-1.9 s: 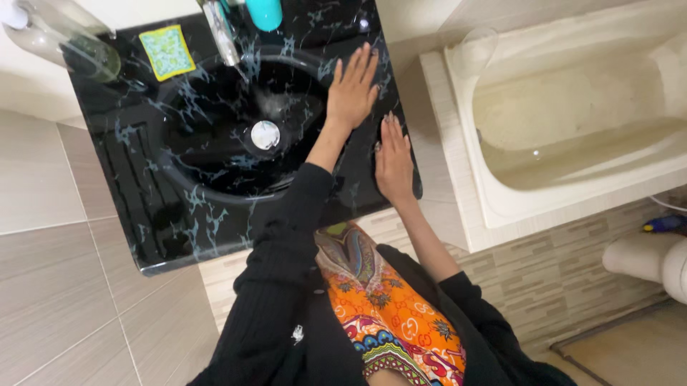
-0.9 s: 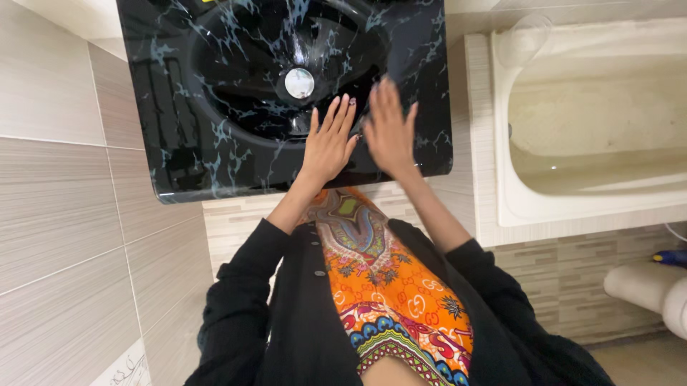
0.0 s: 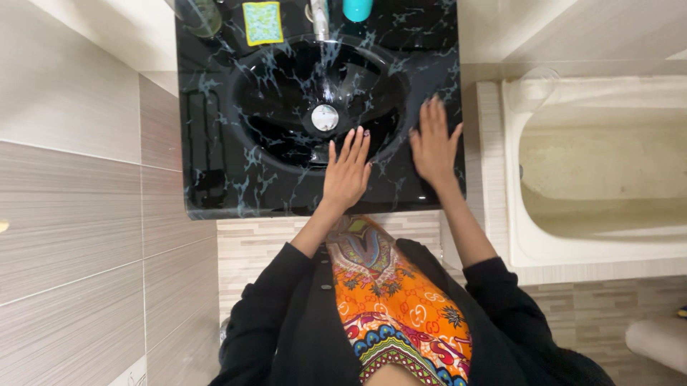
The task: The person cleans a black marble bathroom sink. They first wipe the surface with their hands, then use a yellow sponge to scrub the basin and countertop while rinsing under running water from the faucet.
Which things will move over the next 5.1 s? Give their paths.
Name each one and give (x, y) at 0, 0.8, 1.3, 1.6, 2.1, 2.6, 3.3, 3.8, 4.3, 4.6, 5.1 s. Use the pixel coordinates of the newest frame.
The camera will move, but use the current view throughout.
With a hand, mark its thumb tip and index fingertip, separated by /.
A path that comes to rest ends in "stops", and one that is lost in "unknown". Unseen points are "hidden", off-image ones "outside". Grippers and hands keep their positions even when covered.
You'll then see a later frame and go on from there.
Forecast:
left hand: (369, 165)/(365, 133) (363, 160)/(357, 131) (361, 157)/(353, 126) (329, 142)/(314, 114) (323, 141)/(310, 114) (320, 139)/(307, 113) (296, 144)/(289, 125) (287, 143)/(285, 127) (277, 143)/(275, 121) (284, 143)/(277, 122) (341, 157)/(335, 134)
right hand: (411, 132)/(425, 103) (411, 96)/(427, 64) (394, 50)/(409, 15) (367, 150)/(370, 129) (344, 44)/(325, 50) (334, 40)/(319, 44) (330, 100)/(328, 125) (322, 142)/(324, 145) (292, 168)/(293, 140) (330, 160)/(329, 138) (370, 142)/(370, 128)

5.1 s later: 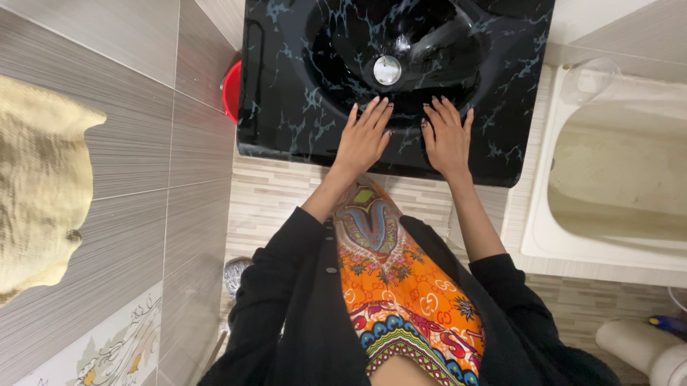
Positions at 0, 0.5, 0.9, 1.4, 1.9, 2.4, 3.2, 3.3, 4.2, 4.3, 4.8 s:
left hand: (390, 132)/(389, 105) (348, 109)/(341, 84) (383, 132)/(382, 105) (329, 99)/(325, 74) (309, 97)/(307, 68) (309, 97)/(305, 69) (361, 136)/(345, 104) (361, 137)/(345, 104) (287, 116)/(270, 80) (261, 101)/(238, 70) (308, 124)/(299, 89)
right hand: (425, 121)/(427, 106) (425, 120)/(426, 107) (425, 120)/(426, 108) (405, 126)/(412, 111) (339, 138)/(340, 105) (427, 127)/(445, 101) (376, 139)/(377, 112) (376, 139)/(377, 112) (375, 138)/(377, 120) stops

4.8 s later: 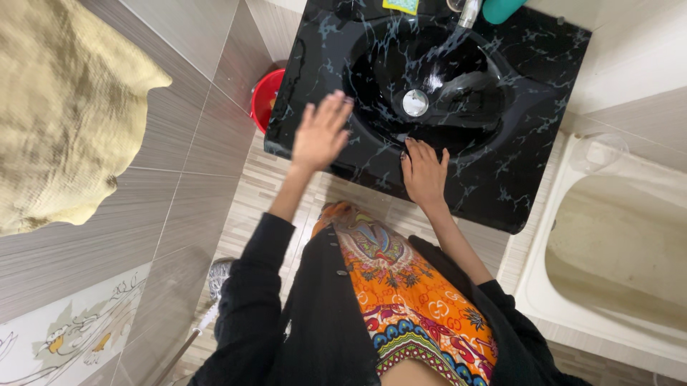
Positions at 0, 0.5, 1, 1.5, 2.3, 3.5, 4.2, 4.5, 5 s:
left hand: (346, 132)/(345, 100) (354, 136)/(351, 104) (347, 121)/(339, 87) (340, 61)/(326, 23) (361, 60)/(350, 19) (355, 56)/(351, 16) (357, 106)/(349, 74) stops
right hand: (404, 156)/(408, 140) (372, 134)/(375, 117) (373, 133)/(376, 118) (371, 136)/(374, 122) (372, 133)/(376, 118) (373, 136)/(376, 119) (453, 69)/(432, 66) (457, 45)/(436, 36) (452, 40)/(435, 35)

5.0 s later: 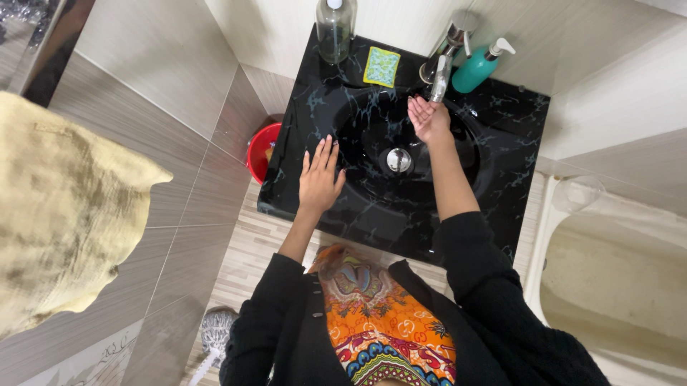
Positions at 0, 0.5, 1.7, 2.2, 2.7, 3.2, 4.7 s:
left hand: (344, 171)/(335, 143) (333, 166)/(312, 140) (339, 126)/(326, 96) (351, 163)/(340, 133) (329, 108)/(309, 83) (345, 159)/(335, 129) (322, 70)/(311, 42)
right hand: (432, 100)/(416, 96) (372, 96)/(356, 109) (363, 188)/(365, 172) (360, 186)/(361, 171) (358, 186)/(358, 171) (358, 184)/(359, 170) (356, 180)/(358, 167)

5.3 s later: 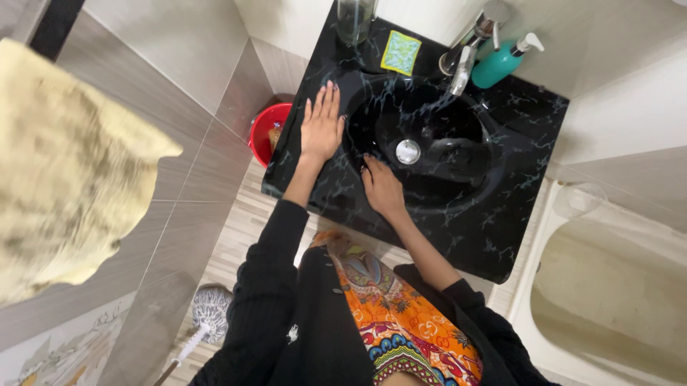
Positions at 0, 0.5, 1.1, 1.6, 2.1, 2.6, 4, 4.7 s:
left hand: (343, 118)/(335, 88) (343, 169)/(334, 142) (330, 123)/(315, 94) (351, 166)/(343, 135) (360, 187)/(356, 156) (324, 158)/(314, 129) (369, 157)/(367, 137) (395, 197)/(398, 181)
right hand: (365, 170)/(367, 156) (366, 170)/(367, 160) (367, 171)/(369, 160) (369, 170)/(368, 161) (370, 173)/(368, 164) (369, 174)/(368, 165) (411, 120)/(407, 133) (438, 198)/(446, 181)

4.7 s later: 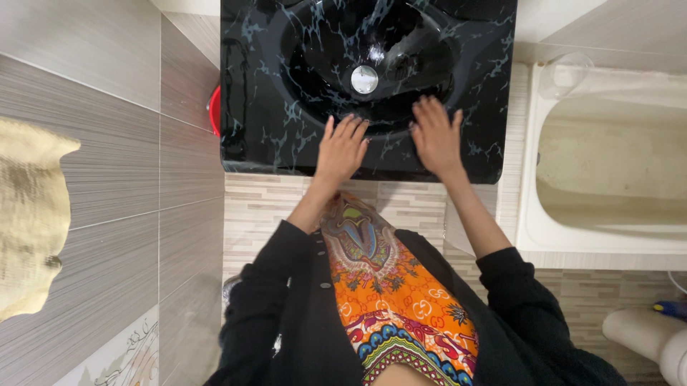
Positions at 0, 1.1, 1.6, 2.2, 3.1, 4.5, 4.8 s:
yellow sponge with blue-green patterned face: outside outside outside outside (332, 1) (376, 29) (374, 35)
left hand: (365, 140)/(364, 122) (325, 111)/(321, 102) (326, 100)/(323, 95) (324, 88)/(309, 53) (324, 84)/(316, 59) (361, 25)/(368, 26) (370, 26)/(368, 25)
right hand: (410, 127)/(414, 106) (374, 3)/(367, 6) outside outside (353, 25)/(337, 3) (393, 17)/(403, 0) (391, 15)/outside

